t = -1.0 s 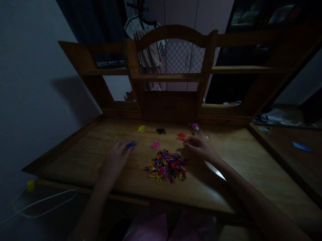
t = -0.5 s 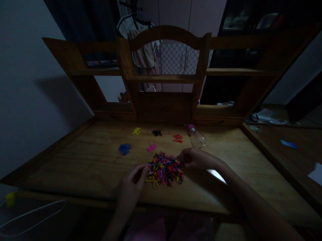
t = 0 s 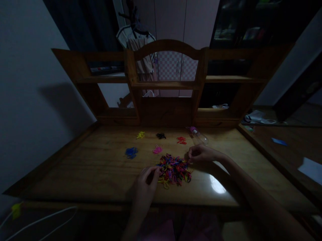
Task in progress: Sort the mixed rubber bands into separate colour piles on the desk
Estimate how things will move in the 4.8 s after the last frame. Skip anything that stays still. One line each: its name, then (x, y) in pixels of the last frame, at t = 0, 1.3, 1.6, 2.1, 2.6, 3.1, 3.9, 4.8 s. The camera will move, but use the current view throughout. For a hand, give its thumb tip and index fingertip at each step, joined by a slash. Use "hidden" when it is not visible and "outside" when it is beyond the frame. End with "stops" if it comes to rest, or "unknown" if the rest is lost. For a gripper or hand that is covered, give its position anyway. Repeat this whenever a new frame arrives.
red rubber band: hidden hidden hidden (182, 161) (185, 139) hidden hidden hidden
red rubber band: hidden hidden hidden hidden hidden (178, 164) (182, 143) hidden
right hand: (191, 162)/(191, 160) (186, 163)/(186, 161) (184, 166)/(184, 165) (187, 161)/(186, 160) (188, 141)/(186, 139) (182, 165)/(180, 164) (185, 145)/(185, 145) (182, 164)/(180, 162)

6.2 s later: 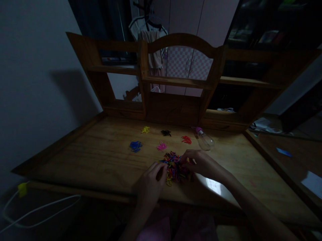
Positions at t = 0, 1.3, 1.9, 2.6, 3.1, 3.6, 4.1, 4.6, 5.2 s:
red rubber band: (180, 163) (189, 139) hidden hidden hidden hidden hidden hidden hidden
left hand: (165, 168)/(168, 167) (165, 168)/(167, 168) (162, 168)/(164, 166) (155, 166)/(156, 164) (169, 173)/(165, 159) (164, 172)/(167, 165) (163, 170)/(164, 170) (161, 171)/(164, 169) (164, 171)/(167, 169)
right hand: (185, 165)/(182, 164) (191, 139)/(191, 138) (194, 147)/(192, 148) (192, 151)/(189, 153) (192, 175)/(184, 164) (190, 172)/(184, 165) (190, 169)/(185, 167) (189, 168)/(184, 166) (189, 166)/(184, 166)

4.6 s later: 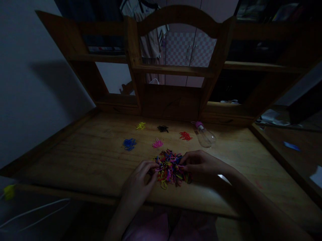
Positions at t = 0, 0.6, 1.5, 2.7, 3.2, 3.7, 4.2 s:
pink rubber band: (158, 169) (159, 170) (158, 172) (158, 144) hidden hidden hidden
left hand: (156, 171)/(159, 169) (158, 171)/(162, 170) (156, 171)/(154, 173) (159, 144)/(160, 143) (161, 138)/(162, 141) (155, 156)/(156, 156) (147, 174)/(147, 168)
right hand: (186, 169)/(181, 166) (185, 168)/(180, 166) (184, 171)/(179, 163) (188, 155)/(185, 156) (188, 152)/(186, 155) (188, 152)/(186, 155) (189, 155)/(187, 156)

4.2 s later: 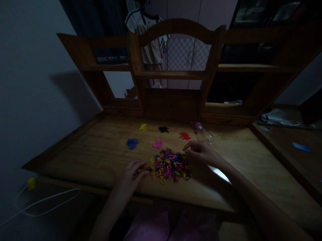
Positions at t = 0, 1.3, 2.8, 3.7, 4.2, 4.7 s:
black rubber band: hidden (150, 167) (162, 127) hidden hidden hidden
left hand: (147, 170)/(148, 165) (148, 168)/(151, 168) (161, 126)/(163, 127) (178, 150)/(180, 151) (176, 147)/(176, 148) (179, 152)/(178, 153)
right hand: (186, 152)/(185, 154) (186, 152)/(185, 154) (188, 150)/(187, 152) (189, 158)/(188, 158) (191, 147)/(192, 150) (191, 165)/(187, 161)

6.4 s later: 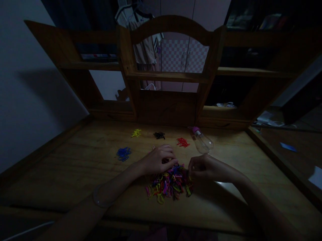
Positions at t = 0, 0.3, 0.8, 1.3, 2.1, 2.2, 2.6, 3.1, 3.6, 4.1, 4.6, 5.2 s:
yellow rubber band: (189, 171) (182, 161) (179, 155) (152, 129) hidden hidden hidden hidden hidden hidden hidden hidden
yellow rubber band: hidden hidden hidden hidden hidden hidden hidden hidden (151, 170) (167, 152) stops
left hand: (178, 162)/(176, 164) (183, 178)/(181, 165) (181, 160)/(180, 159) (154, 129)/(153, 132) (144, 132)/(142, 133) (145, 132)/(143, 134) (146, 132)/(145, 134) (147, 132)/(146, 134) (152, 134)/(152, 137) (168, 157)/(172, 150) (168, 153)/(168, 152) (165, 154)/(167, 152)
right hand: (193, 175)/(192, 175) (187, 161)/(186, 162) (182, 157)/(182, 158) (171, 173)/(166, 169) (164, 172)/(159, 171) (163, 172)/(158, 171) (163, 167)/(158, 169) (156, 178)/(149, 176) (157, 176)/(151, 177) (169, 154)/(170, 150) stops

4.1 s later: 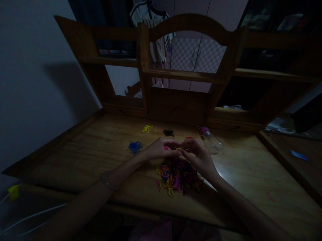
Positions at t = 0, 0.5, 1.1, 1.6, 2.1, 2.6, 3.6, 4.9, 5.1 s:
yellow rubber band: (179, 149) (180, 148) (178, 148) (176, 145) hidden hidden (179, 148) (147, 128) hidden
left hand: (180, 153)/(183, 147) (180, 150)/(179, 149) (177, 150)/(178, 148) (177, 147)/(176, 146) (178, 147)/(174, 146) (178, 147)/(175, 146) (179, 152)/(180, 151) (146, 128)/(146, 127) (146, 128)/(145, 127)
right hand: (182, 151)/(183, 147) (184, 150)/(182, 149) (183, 151)/(180, 147) (183, 153)/(181, 150) (174, 171)/(173, 167) (175, 164)/(175, 165) (182, 150)/(182, 151) (185, 152)/(182, 154) (185, 152)/(182, 154)

